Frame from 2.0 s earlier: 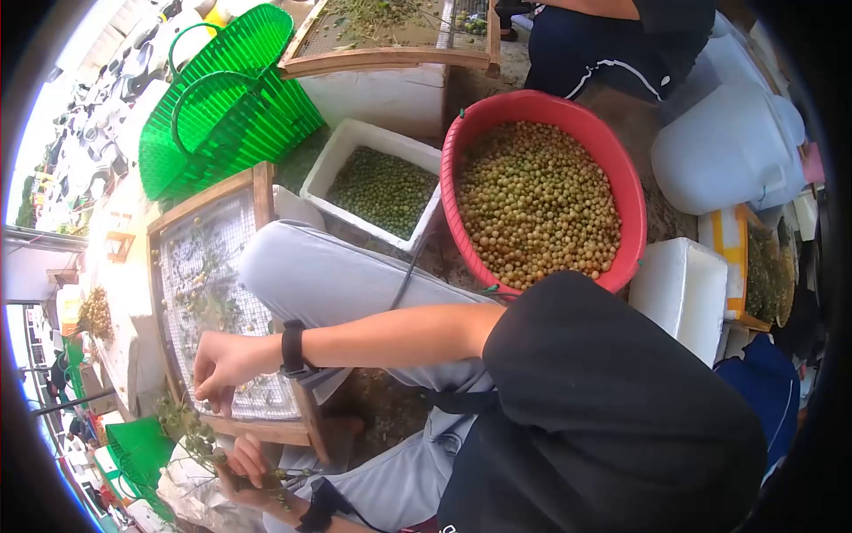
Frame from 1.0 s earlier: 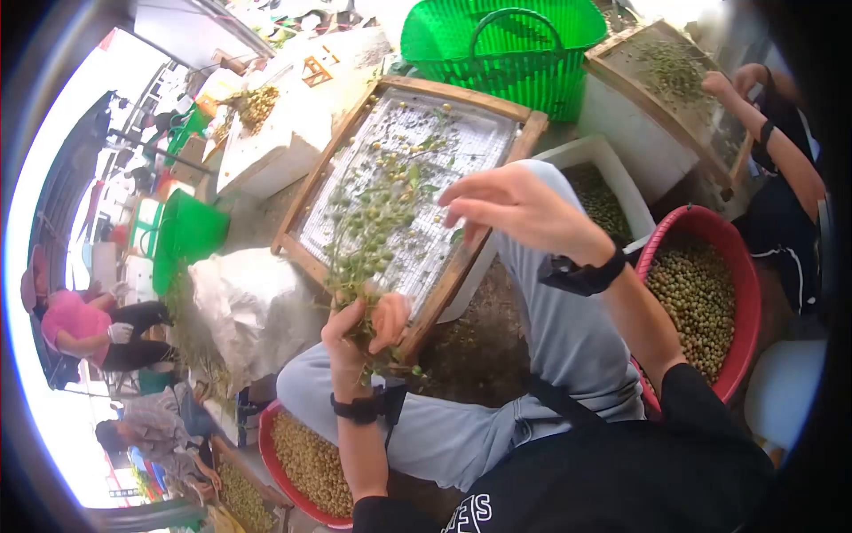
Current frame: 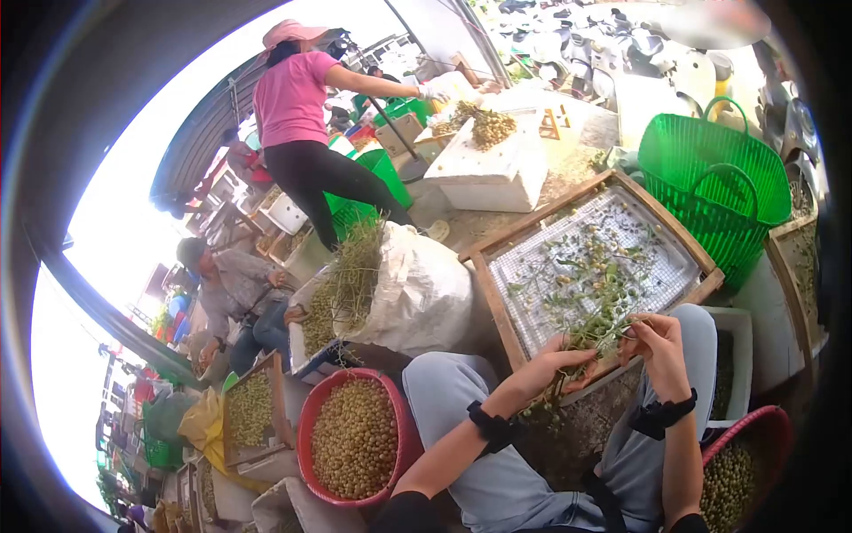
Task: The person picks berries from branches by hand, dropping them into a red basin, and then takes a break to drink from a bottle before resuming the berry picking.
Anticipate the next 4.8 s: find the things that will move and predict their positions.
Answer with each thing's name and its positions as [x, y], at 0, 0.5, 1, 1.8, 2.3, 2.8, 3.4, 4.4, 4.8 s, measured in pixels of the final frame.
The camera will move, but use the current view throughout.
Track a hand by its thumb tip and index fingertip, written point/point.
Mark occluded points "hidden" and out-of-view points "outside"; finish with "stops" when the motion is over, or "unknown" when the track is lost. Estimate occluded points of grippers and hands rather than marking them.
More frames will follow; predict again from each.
bunch of green berry branches: [594, 338] [569, 341] [559, 336] [569, 343] [568, 335] [542, 329] [547, 324] [576, 323] [570, 320]
left hand: [591, 351]/[595, 360] [577, 355]/[571, 369] [572, 348]/[565, 370] [574, 357]/[572, 367] [570, 343]/[570, 363] [555, 336]/[553, 358] [561, 329]/[560, 355] [586, 338]/[589, 355] [578, 333]/[579, 350]
right hand: [636, 320]/[627, 324] [697, 292]/[685, 304] [719, 319]/[715, 318] [601, 317]/[598, 308] [600, 333]/[596, 324] [626, 299]/[623, 308] [720, 330]/[725, 319] [602, 304]/[589, 294] [603, 312]/[600, 300]

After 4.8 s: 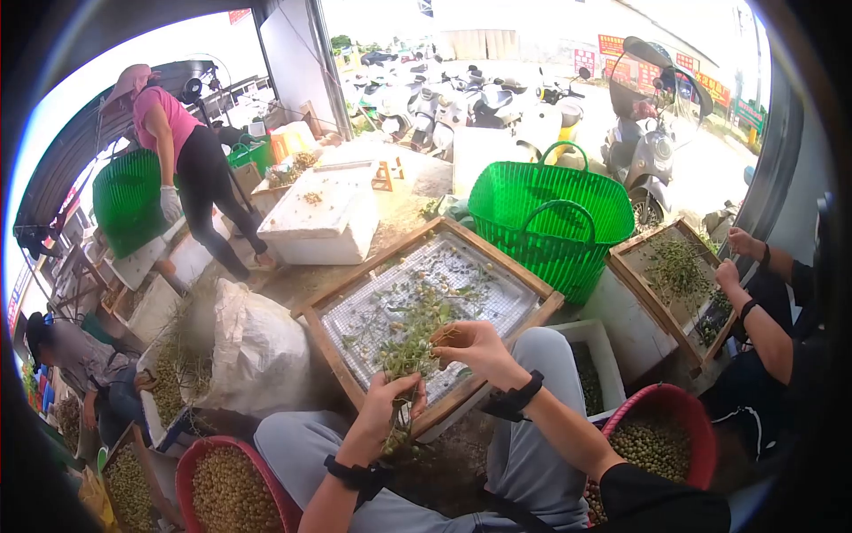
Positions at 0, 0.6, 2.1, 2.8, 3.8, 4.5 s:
bunch of green berry branches: [406, 362] [403, 364] [403, 369] [409, 383] [388, 386] [398, 395]
left hand: [416, 373]/[421, 389] [417, 377]/[421, 394] [415, 384]/[418, 398] [421, 396]/[418, 409] [401, 398]/[396, 408] [409, 409]/[404, 425]
right hand: [437, 350]/[433, 340] [451, 347]/[449, 344] [439, 338]/[426, 330] [458, 324]/[446, 326] [512, 286]/[507, 300] [466, 337]/[457, 317]

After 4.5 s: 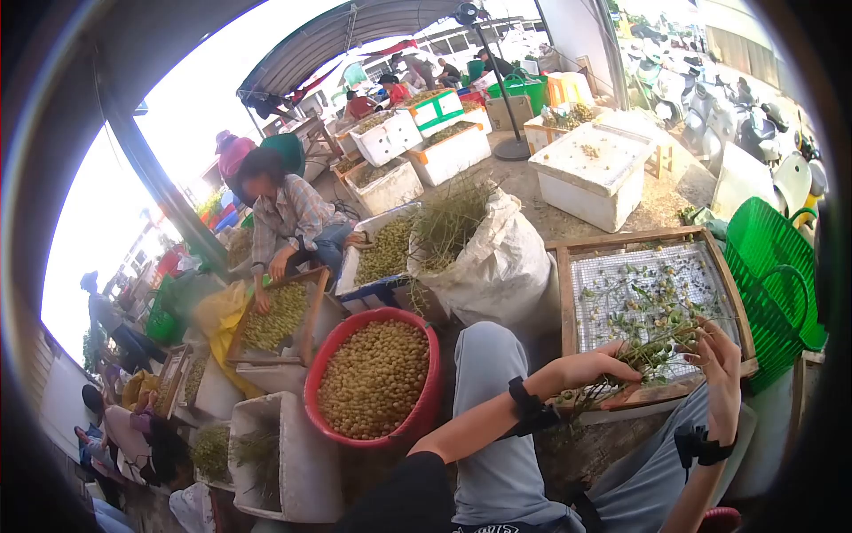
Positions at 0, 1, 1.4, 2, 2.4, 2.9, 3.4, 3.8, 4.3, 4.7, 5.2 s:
bunch of green berry branches: [639, 357] [622, 349] [619, 352] [635, 339] [641, 339] [641, 340] [640, 342] [632, 322] [629, 329] [635, 337] [647, 353]
left hand: [640, 374]/[624, 386] [620, 366]/[622, 364] [618, 374]/[616, 375] [656, 358]/[659, 351] [658, 357]/[660, 355] [658, 363]/[656, 356] [655, 368]/[654, 362] [651, 344]/[648, 345] [648, 348]/[645, 348] [650, 363]/[650, 356] [647, 369]/[650, 361]
right hand: [708, 341]/[707, 320] [693, 336]/[688, 330] [769, 357]/[770, 345] [668, 354]/[667, 340] [668, 358]/[661, 353] [667, 366]/[669, 365] [661, 369]/[664, 371] [653, 390]/[648, 388] [644, 379]/[646, 366] [651, 377]/[651, 373] [661, 387]/[656, 383]

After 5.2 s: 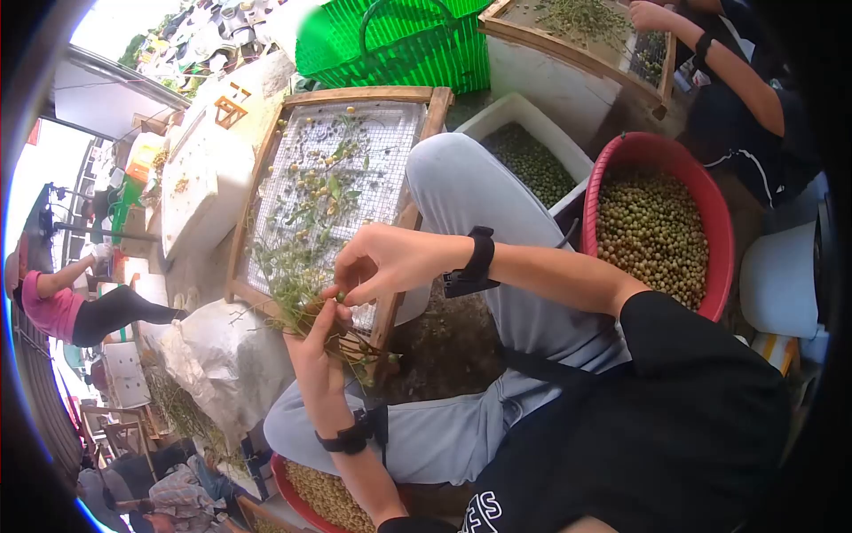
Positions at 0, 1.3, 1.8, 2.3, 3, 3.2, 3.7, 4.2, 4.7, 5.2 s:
bunch of green berry branches: [304, 304] [309, 299] [315, 299] [317, 296] [298, 304] [308, 296] [318, 301] [278, 324] [322, 316] [342, 309]
left hand: [328, 303]/[326, 287] [319, 311]/[337, 320] [326, 305]/[332, 298] [329, 305]/[336, 304] [306, 314]/[324, 326] [323, 313]/[328, 313] [324, 314]/[345, 331] [281, 332]/[308, 349] [332, 343]/[338, 339] [350, 333]/[352, 330]
right hand: [351, 299]/[350, 295] [328, 258]/[324, 266] [338, 290]/[331, 294] [341, 298]/[336, 305] [491, 82]/[469, 83] [389, 129]/[368, 134] [341, 256]/[341, 259] [355, 221]/[344, 227] [353, 183]/[345, 184] [370, 145]/[362, 158]

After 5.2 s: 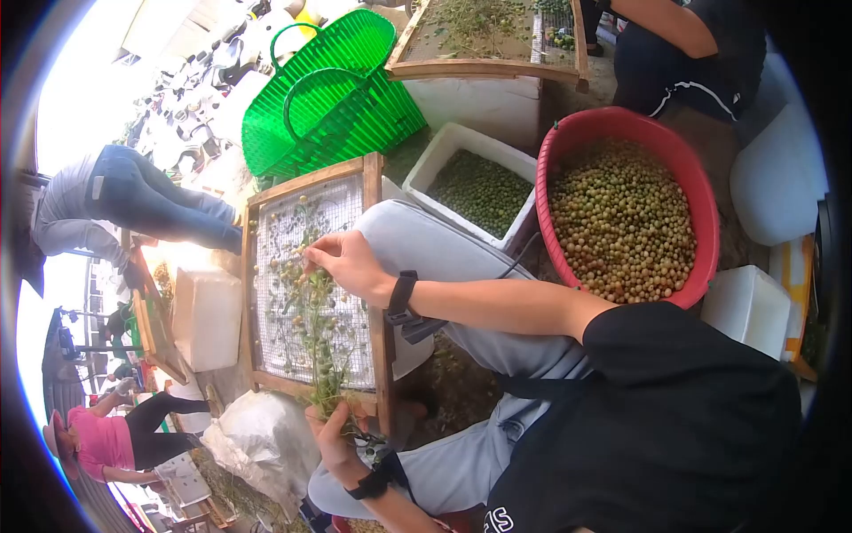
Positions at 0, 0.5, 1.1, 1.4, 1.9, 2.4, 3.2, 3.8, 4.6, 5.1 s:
bunch of green berry branches: [328, 384] [314, 394] [302, 392] [295, 400] [283, 412] [289, 395] [306, 380] [307, 382] [307, 382] [308, 374]
left hand: [338, 401]/[341, 398] [322, 406]/[329, 405] [306, 402]/[325, 411] [301, 410]/[327, 420] [290, 427]/[315, 431] [297, 401]/[317, 402] [306, 381]/[317, 372] [307, 384]/[316, 373] [310, 392]/[321, 382] [315, 387]/[323, 379]
right hand: [306, 249]/[306, 259] [316, 227]/[312, 227] [303, 275]/[303, 283] [322, 341]/[322, 340] [309, 255]/[309, 260] [310, 274]/[301, 267] [325, 384]/[319, 379] [325, 380]/[317, 374] [329, 384]/[321, 381] [335, 382]/[329, 376]

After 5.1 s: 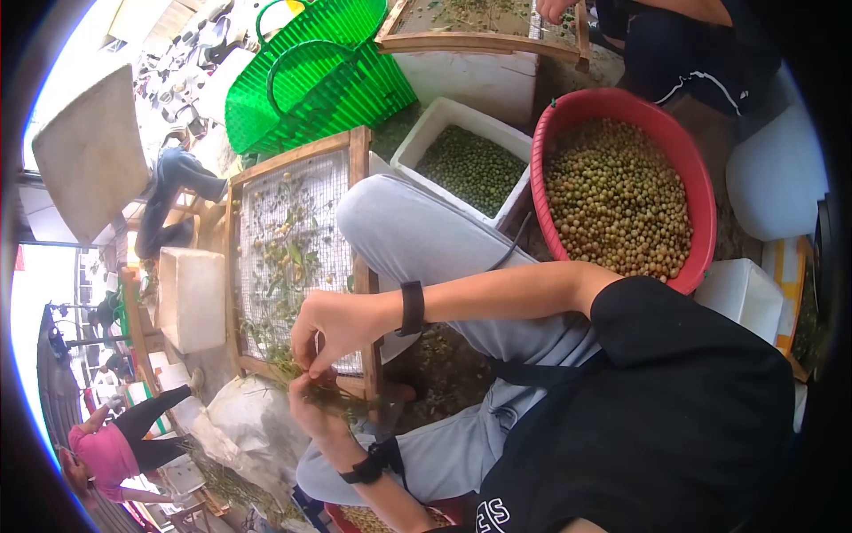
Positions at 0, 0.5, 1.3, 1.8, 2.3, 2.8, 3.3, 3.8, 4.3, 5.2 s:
bunch of green berry branches: [292, 364] [280, 372] [269, 392] [266, 388] [278, 376] [260, 398] [262, 410] [279, 380] [293, 380] [284, 399]
left hand: [300, 376]/[308, 367] [289, 378]/[297, 385] [282, 391]/[291, 389] [271, 395]/[286, 393] [286, 381]/[298, 380] [273, 397]/[286, 405] [274, 412]/[287, 415] [300, 386]/[306, 389] [310, 393]/[317, 397] [299, 406]/[309, 410]
right hand: [320, 373]/[313, 367] [297, 300]/[292, 293] [371, 125]/[376, 118] [266, 353]/[266, 353] [286, 353]/[280, 352] [277, 336]/[290, 336] [376, 140]/[366, 127] [254, 325]/[247, 330] [283, 325]/[283, 335] [290, 162]/[284, 172]

